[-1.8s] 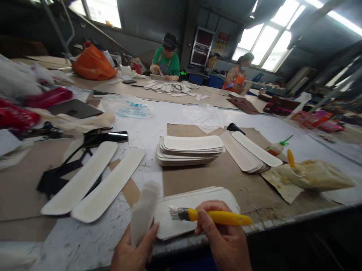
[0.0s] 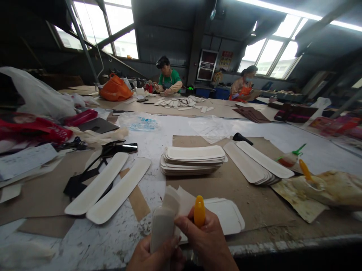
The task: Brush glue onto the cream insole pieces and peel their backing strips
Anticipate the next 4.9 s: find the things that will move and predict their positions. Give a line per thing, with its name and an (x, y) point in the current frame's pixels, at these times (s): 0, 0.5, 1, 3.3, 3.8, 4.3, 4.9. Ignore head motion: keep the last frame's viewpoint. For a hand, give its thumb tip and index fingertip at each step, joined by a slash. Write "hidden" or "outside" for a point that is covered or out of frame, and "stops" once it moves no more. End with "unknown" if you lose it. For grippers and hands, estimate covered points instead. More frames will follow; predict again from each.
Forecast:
yellow-handled glue brush: (199, 215) (229, 235) (190, 218) (239, 210) (260, 229) (257, 229) (237, 181)
bundle of translucent backing strips: hidden hidden (124, 235) hidden hidden (139, 222) (151, 184)
cream insole piece: (218, 216) (218, 216) (218, 216) (218, 216) (192, 222) (195, 221) (194, 189)
translucent backing strip: (186, 202) (212, 225) (199, 246) (194, 218) (187, 224) (196, 222) (194, 188)
right hand: (176, 215)/(186, 224) (216, 209)/(217, 216) (185, 229)/(199, 235) (239, 212)/(238, 214) (242, 211)/(242, 227) (234, 214)/(233, 222) (224, 182)/(236, 194)

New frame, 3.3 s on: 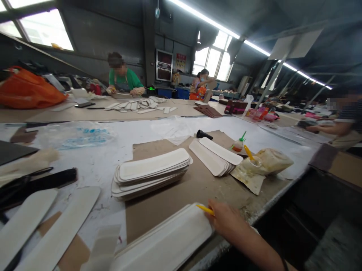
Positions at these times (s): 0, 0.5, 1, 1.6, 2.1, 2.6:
yellow-handled glue brush: (208, 211) (227, 225) (224, 230) (202, 183) (211, 179) (153, 260)
bundle of translucent backing strips: hidden hidden outside (89, 234) (79, 259) outside
cream insole piece: (165, 245) (156, 259) (171, 251) (161, 210) (159, 204) (159, 204)
translucent backing strip: (165, 242) (155, 259) (163, 256) (157, 210) hidden hidden
right hand: (208, 213)/(208, 215) (210, 213)/(213, 229) (202, 223)/(204, 230) (191, 188)/(203, 196) (196, 176)/(195, 185) (136, 258)/(145, 261)

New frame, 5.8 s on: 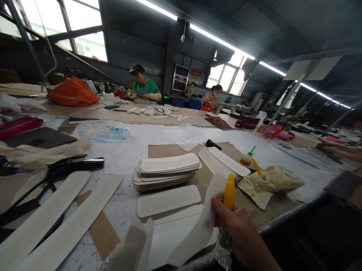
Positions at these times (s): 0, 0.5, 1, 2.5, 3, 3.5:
yellow-handled glue brush: (227, 215) (183, 223) (147, 227) (203, 216) (223, 213) (228, 226)
bundle of translucent backing strips: hidden hidden (90, 270) hidden hidden (105, 246)
translucent backing strip: (201, 226) (187, 253) (188, 247) (166, 244) (169, 243) (170, 239)
right hand: (211, 197)/(213, 206) (169, 235)/(180, 242) (145, 247)/(157, 239) (203, 219)/(206, 219) (218, 211)/(219, 219) (208, 214)/(215, 225)

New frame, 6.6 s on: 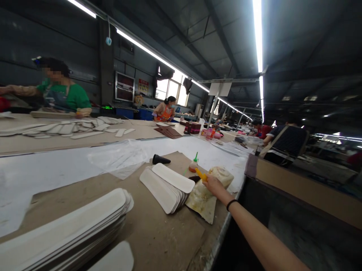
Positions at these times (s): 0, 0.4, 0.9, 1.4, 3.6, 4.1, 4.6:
yellow-handled glue brush: (203, 177) (211, 174) (222, 176) outside hidden outside hidden
right hand: (202, 180)/(203, 176) (208, 174)/(209, 171) (217, 172)/(218, 171) outside unknown

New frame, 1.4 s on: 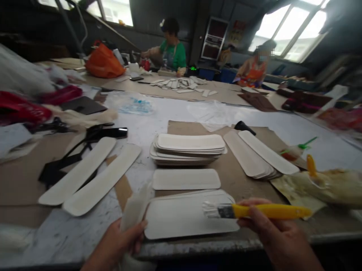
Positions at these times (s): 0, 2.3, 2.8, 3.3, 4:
yellow-handled glue brush: (255, 212) (175, 230) (225, 217) (170, 209) (159, 211)
bundle of translucent backing strips: (135, 213) hidden hidden (110, 233) (136, 211)
translucent backing strip: hidden (160, 204) (196, 220) (186, 237) (182, 231)
right hand: (251, 206)/(245, 203) (155, 219)/(157, 231) (216, 198)/(213, 201) (164, 219)/(173, 227) (160, 218)/(168, 217)

